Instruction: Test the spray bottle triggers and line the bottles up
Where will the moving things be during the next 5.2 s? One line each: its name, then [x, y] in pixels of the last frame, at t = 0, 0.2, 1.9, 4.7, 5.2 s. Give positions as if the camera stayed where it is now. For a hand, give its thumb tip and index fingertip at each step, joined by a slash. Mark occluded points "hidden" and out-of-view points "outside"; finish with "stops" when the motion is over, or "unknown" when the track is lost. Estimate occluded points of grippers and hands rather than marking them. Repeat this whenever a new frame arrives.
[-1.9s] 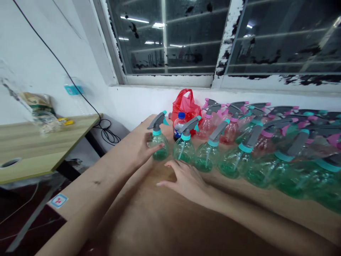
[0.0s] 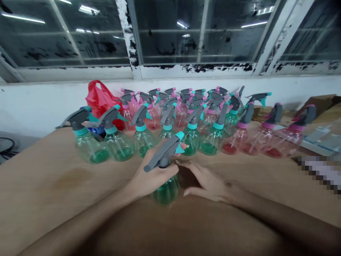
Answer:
left hand: [174, 164]/[186, 146] [171, 162]/[183, 144] [169, 159]/[177, 146] [172, 160]/[179, 141] unknown
right hand: [182, 196]/[177, 165] [184, 181]/[179, 167] stops

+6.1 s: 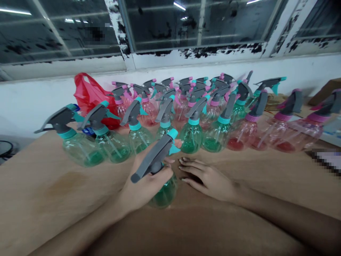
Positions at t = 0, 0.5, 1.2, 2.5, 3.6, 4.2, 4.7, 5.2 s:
green spray bottle with grey trigger head: [159, 176] [160, 175] [160, 175] [159, 175] [158, 175] [159, 174] [160, 175] [144, 187]
left hand: [168, 165]/[175, 142] [168, 166]/[178, 141] [168, 166]/[177, 144] [167, 164]/[175, 141] [167, 165]/[171, 155] [171, 161]/[172, 147] [177, 166]/[173, 142] [161, 195]/[158, 168]

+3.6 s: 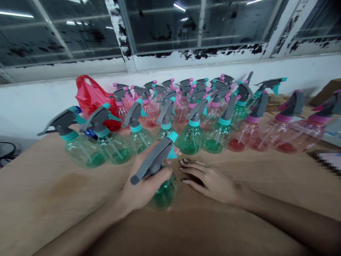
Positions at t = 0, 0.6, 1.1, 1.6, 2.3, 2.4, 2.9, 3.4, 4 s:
green spray bottle with grey trigger head: [159, 177] [160, 176] [159, 176] [153, 181] [14, 208] outside [29, 171] [51, 155] [51, 150]
green spray bottle with grey trigger head: [80, 144] [80, 144] [80, 144] [80, 144] [80, 144] [80, 144] [79, 152] [79, 157] [62, 223]
left hand: [168, 166]/[172, 156] [172, 163]/[173, 148] [178, 167]/[174, 144] [162, 196]/[159, 169] [23, 215]/[17, 197] [6, 201]/outside unknown
right hand: [187, 182]/[179, 171] [187, 183]/[179, 170] [186, 182]/[179, 170] [183, 183]/[177, 171] [65, 178]/[74, 154] [59, 173]/[73, 147] [65, 162]/[80, 136] [62, 164]/[77, 144] [48, 245]/[77, 198]

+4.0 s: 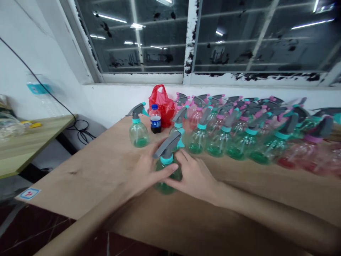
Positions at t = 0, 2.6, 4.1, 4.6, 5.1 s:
green spray bottle with grey trigger head: [167, 167] hidden hidden [223, 162] [225, 161]
right hand: [162, 176]/[169, 157] [237, 175]/[228, 165] stops

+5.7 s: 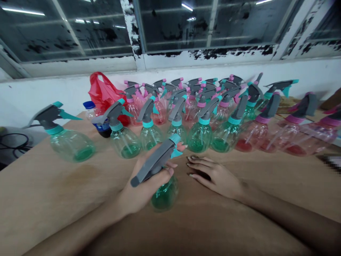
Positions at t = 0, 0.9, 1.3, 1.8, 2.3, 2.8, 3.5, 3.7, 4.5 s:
left hand: [173, 167]/[182, 150] [169, 168]/[180, 157] [171, 167]/[183, 153] [170, 166]/[183, 147] [171, 168]/[186, 161] [170, 166]/[179, 147] [169, 167]/[179, 154] unknown
right hand: [194, 177]/[186, 168] [194, 177]/[186, 168] [194, 177]/[186, 168] [194, 177]/[186, 168] [194, 177]/[186, 168] [193, 196]/[185, 166] [192, 195]/[185, 166] unknown

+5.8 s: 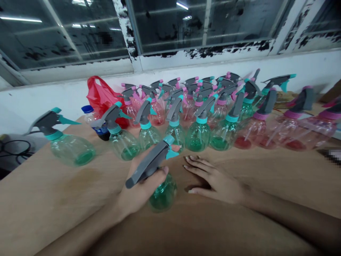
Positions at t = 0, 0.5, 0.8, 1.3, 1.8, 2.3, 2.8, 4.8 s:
green spray bottle with grey trigger head: [159, 178] [159, 180] [150, 196] [75, 195] [90, 160] [94, 147] [96, 143] [96, 143]
green spray bottle with grey trigger head: [121, 137] [121, 137] [121, 137] [121, 137] [121, 137] [124, 141] [120, 147] [168, 180]
left hand: [168, 166]/[175, 150] [174, 176]/[169, 152] [164, 204]/[162, 182] [77, 194]/[83, 184] [96, 163]/[91, 144] [95, 149]/[94, 140] [89, 159]/[74, 141] [177, 170]/[188, 152]
right hand: [193, 193]/[184, 166] [192, 194]/[184, 166] [192, 191]/[184, 167] [154, 178]/[154, 166] [116, 154]/[127, 130] [115, 148]/[129, 124] [110, 156]/[127, 135] [198, 184]/[191, 164]

